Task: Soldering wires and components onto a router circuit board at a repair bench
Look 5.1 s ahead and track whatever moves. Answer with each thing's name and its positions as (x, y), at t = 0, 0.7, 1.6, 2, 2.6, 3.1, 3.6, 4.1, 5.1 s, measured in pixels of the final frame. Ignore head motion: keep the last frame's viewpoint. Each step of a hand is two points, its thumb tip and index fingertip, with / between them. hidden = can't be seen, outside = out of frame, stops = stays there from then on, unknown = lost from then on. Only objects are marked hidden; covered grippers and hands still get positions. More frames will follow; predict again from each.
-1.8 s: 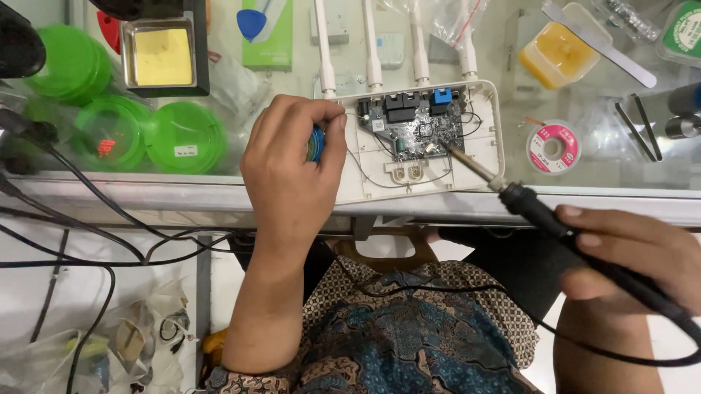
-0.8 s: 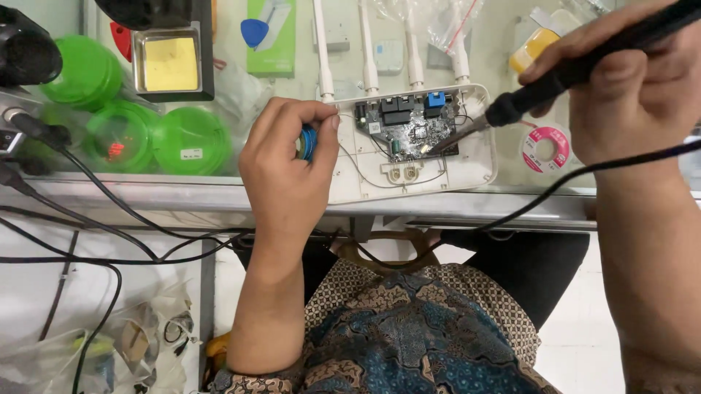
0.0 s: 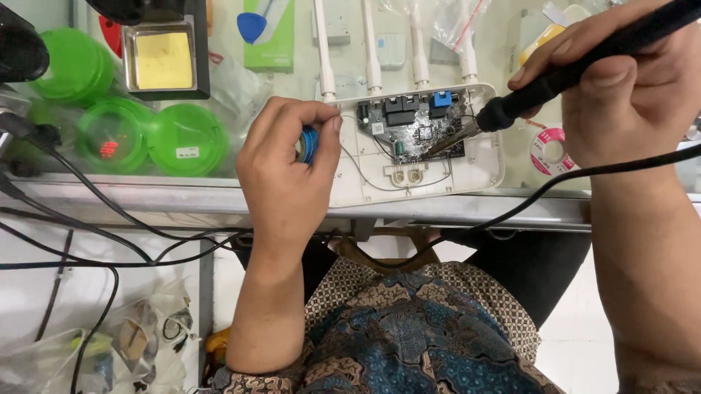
black soldering iron: (570, 74) (523, 64) (541, 62) (542, 64) (539, 68) (542, 65) (534, 73) (532, 77) (535, 79)
blue solder wire spool: (307, 144) (305, 144) (304, 143) (303, 144) (303, 144) (303, 143) (304, 143) (304, 143) (351, 178)
left hand: (329, 117)/(332, 121) (327, 117)/(331, 123) (326, 117)/(330, 122) (327, 115)/(330, 120) (326, 116)/(330, 121) (327, 115)/(330, 120) (327, 115)/(329, 121) (327, 114)/(329, 120) (375, 136)/(375, 145)
right hand: (611, 65)/(573, 51) (540, 64)/(502, 48) (570, 62)/(527, 49) (581, 53)/(535, 45) (578, 58)/(534, 47) (587, 55)/(541, 42) (576, 68)/(532, 53) (580, 72)/(533, 55) (589, 70)/(533, 60)

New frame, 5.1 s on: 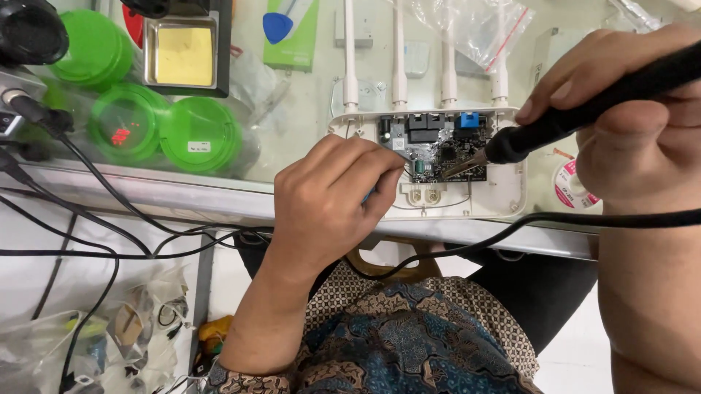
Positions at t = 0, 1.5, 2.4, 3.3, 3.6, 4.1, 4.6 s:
black soldering iron: (575, 116) (569, 136) (574, 150) (572, 149) (572, 147) (573, 150) (573, 155)
right hand: (641, 118)/(573, 94) (637, 139)/(562, 131) (648, 154)/(581, 145) (647, 147)/(583, 143) (646, 155)/(581, 144) (644, 156)/(583, 145) (638, 154)/(577, 153)

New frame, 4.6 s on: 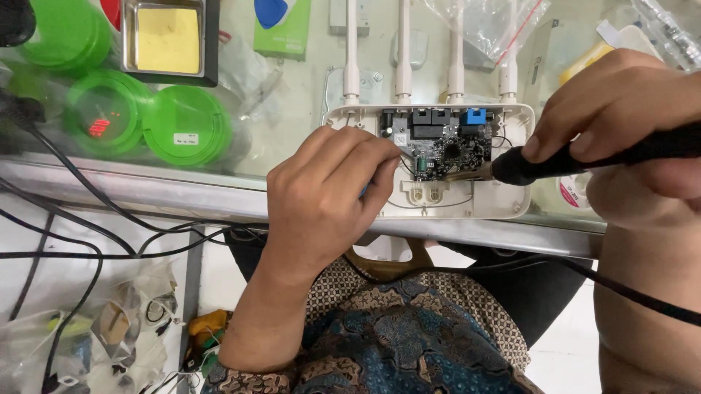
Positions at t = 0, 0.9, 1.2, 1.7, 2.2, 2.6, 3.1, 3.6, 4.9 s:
black soldering iron: (586, 154) (585, 137) (585, 140) (583, 142) (588, 163) (593, 140) (584, 140) (583, 139) (589, 109)
right hand: (661, 156)/(588, 152) (693, 147)/(598, 121) (690, 145)/(597, 123) (685, 151)/(593, 134) (677, 177)/(576, 124) (636, 139)/(627, 115) (681, 143)/(609, 114) (685, 147)/(609, 115) (618, 135)/(517, 110)

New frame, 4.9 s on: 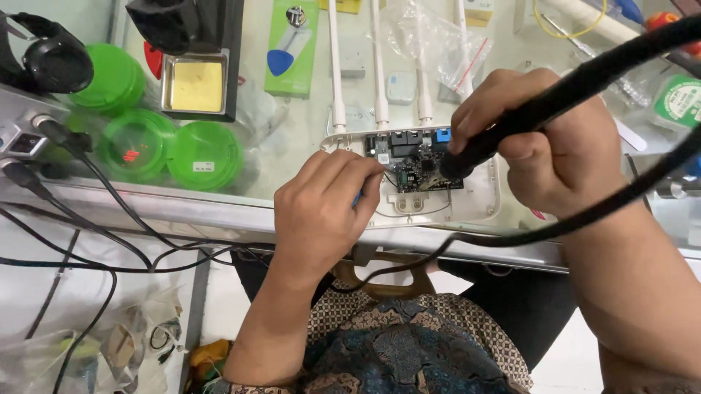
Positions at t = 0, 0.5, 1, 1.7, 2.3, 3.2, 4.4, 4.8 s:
black soldering iron: (509, 127) (512, 113) (525, 79) (503, 93) (515, 96) (514, 104) (522, 110) (514, 112)
open white router with circuit board: (412, 177) (409, 168) (406, 164) (404, 163) (400, 169) stops
right hand: (520, 142)/(466, 131) (549, 111)/(507, 94) (576, 28)/(566, 48) (556, 46)/(530, 56) (559, 54)/(535, 64) (568, 70)/(549, 67) (587, 78)/(558, 77) (576, 72)/(543, 81)

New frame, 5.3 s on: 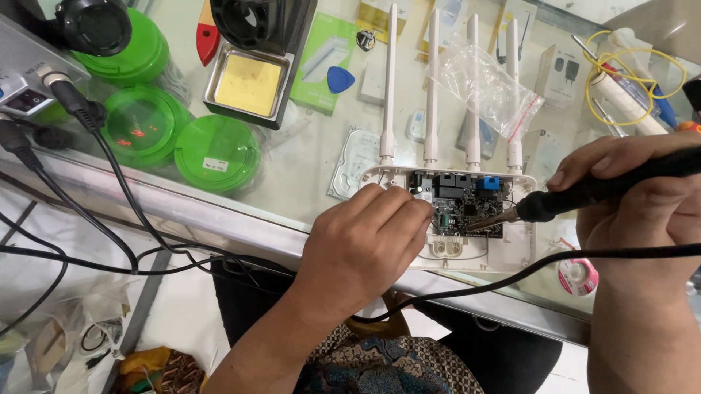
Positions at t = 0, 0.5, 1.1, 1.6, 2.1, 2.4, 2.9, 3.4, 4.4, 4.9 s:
black soldering iron: (589, 193) (586, 193) (576, 172) (569, 170) (556, 161) (548, 161) (568, 158) (574, 167) (570, 187) (569, 189)
open white router with circuit board: (448, 220) (449, 222) (450, 227) (451, 231) (451, 234) (452, 233) (451, 221) (453, 219) (456, 215) (458, 216)
left hand: (421, 210)/(421, 212) (419, 206)/(420, 209) (411, 194)/(414, 211) (407, 193)/(411, 217) (410, 194)/(409, 224) (412, 197)/(415, 213) (417, 200)/(416, 209) (421, 213)/(421, 222) stops
right hand: (679, 177)/(614, 170) (673, 177)/(613, 169) (643, 147)/(591, 151) (625, 140)/(570, 142) (596, 121)/(554, 138) (585, 124)/(550, 138) (617, 115)/(564, 134) (632, 159)/(574, 158) (644, 183)/(579, 162) (635, 182)/(576, 162)

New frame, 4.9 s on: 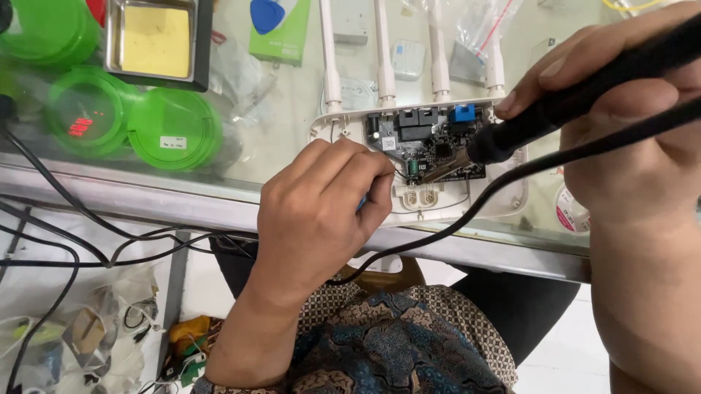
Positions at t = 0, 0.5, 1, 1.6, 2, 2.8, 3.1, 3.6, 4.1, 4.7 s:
black soldering iron: (550, 112) (560, 121) (585, 143) (575, 144) (574, 156) (569, 167) stops
open white router with circuit board: (419, 165) (416, 169) (405, 168) stops
left hand: (382, 163)/(382, 174) (387, 172)/(387, 170) (371, 166)/(366, 185) (374, 166)/(369, 177) (372, 161)/(368, 176) (377, 166)/(369, 185) stops
right hand: (631, 87)/(563, 74) (647, 102)/(572, 87) (663, 95)/(618, 116) (659, 110)/(606, 118) (657, 162)/(608, 131) (663, 181)/(601, 145) (670, 175)/(600, 146) (681, 191)/(603, 144) (682, 190)/(602, 145) (675, 195)/(600, 150)

